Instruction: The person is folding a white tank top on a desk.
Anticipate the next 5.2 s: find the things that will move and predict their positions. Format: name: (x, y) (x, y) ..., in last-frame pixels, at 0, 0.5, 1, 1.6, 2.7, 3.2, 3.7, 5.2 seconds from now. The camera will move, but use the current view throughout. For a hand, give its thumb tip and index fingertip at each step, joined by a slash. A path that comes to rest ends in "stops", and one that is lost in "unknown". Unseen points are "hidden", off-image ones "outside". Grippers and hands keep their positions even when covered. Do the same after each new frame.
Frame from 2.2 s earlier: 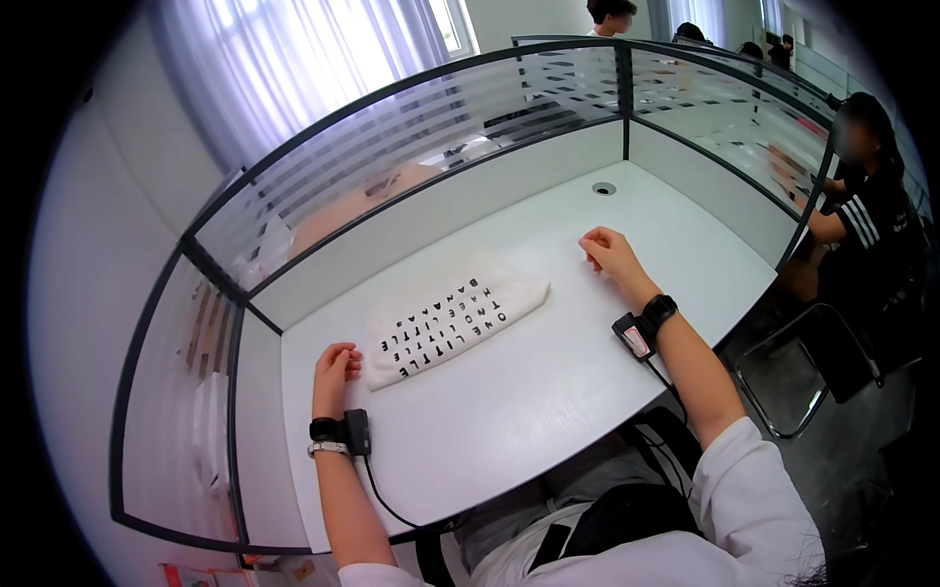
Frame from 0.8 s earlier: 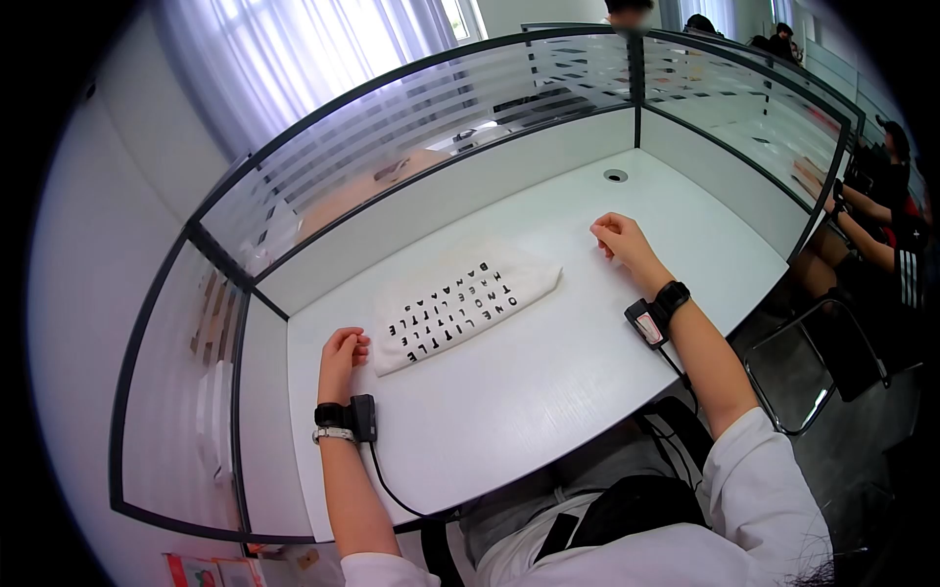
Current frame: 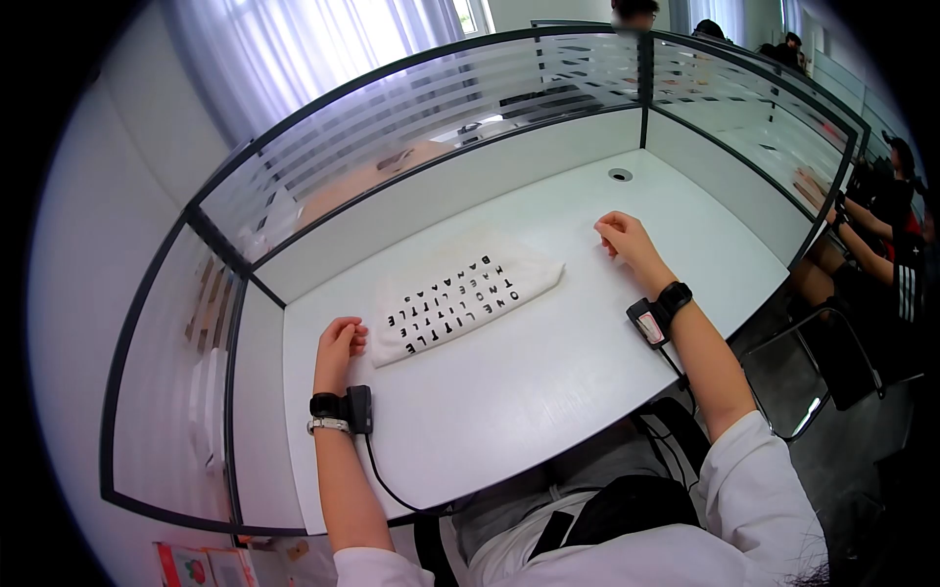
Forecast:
left hand: (351, 320)/(362, 318) (356, 319)/(366, 318) (384, 320)/(381, 317) (384, 322)/(379, 318) (377, 320)/(375, 318) stops
right hand: (596, 220)/(597, 226) (589, 228)/(590, 232) (574, 250)/(574, 255) (566, 263)/(567, 260) (567, 264)/(566, 262) (564, 245)/(572, 254) (561, 237)/(562, 256) (563, 248)/(562, 257)

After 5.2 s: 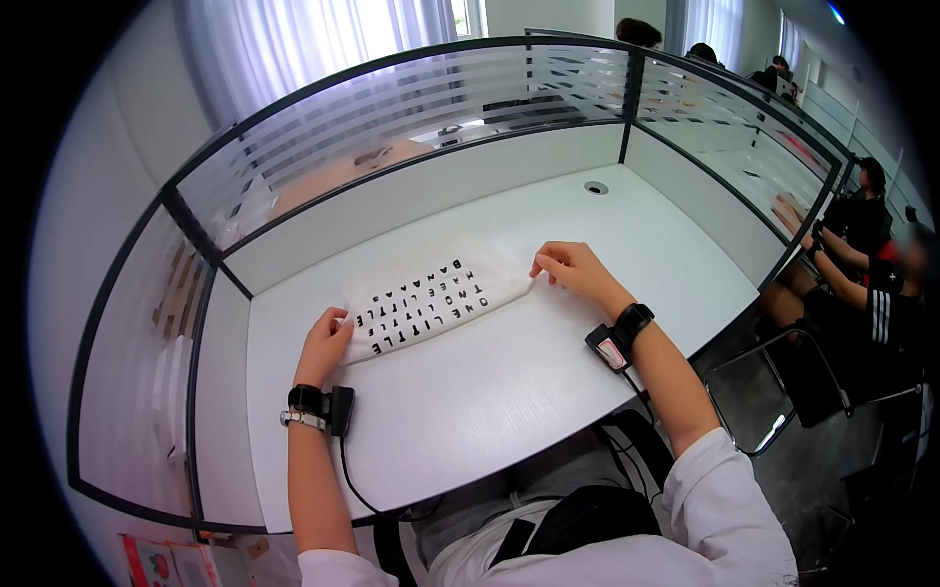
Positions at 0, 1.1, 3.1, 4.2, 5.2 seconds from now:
right hand: (540, 256)/(538, 265) (541, 259)/(539, 268) (538, 269)/(524, 257) (538, 268)/(526, 267) (594, 244)/(587, 240)

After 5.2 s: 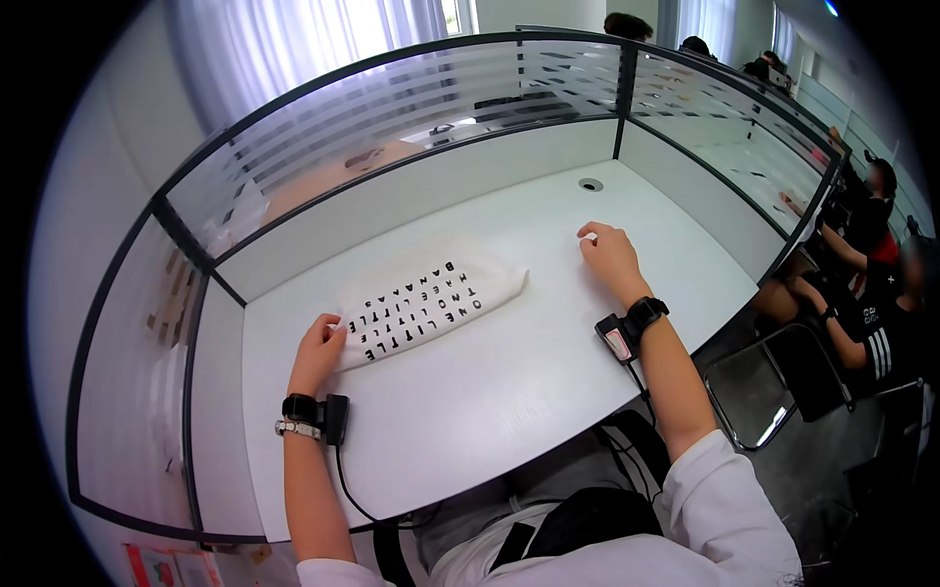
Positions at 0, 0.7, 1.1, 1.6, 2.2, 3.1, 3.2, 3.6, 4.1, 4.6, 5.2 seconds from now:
right hand: (590, 241)/(582, 237) (585, 249)/(578, 256) (584, 245)/(575, 248) (584, 239)/(574, 241) (582, 248)/(572, 251) (588, 234)/(576, 225) (588, 234)/(575, 226) (569, 230)/(569, 223) (563, 228)/(563, 239) (553, 235)/(554, 242) outside/(659, 578)

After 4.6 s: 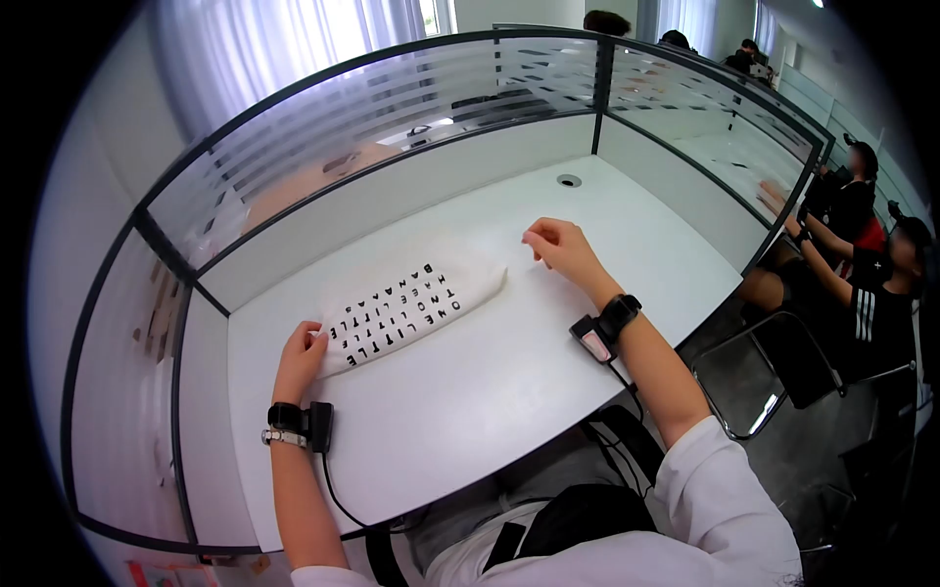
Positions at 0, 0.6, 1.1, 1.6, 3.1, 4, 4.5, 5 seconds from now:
right hand: (531, 231)/(532, 237) outside (522, 251)/(508, 253) (506, 228)/(496, 218) (482, 265)/(476, 262) stops

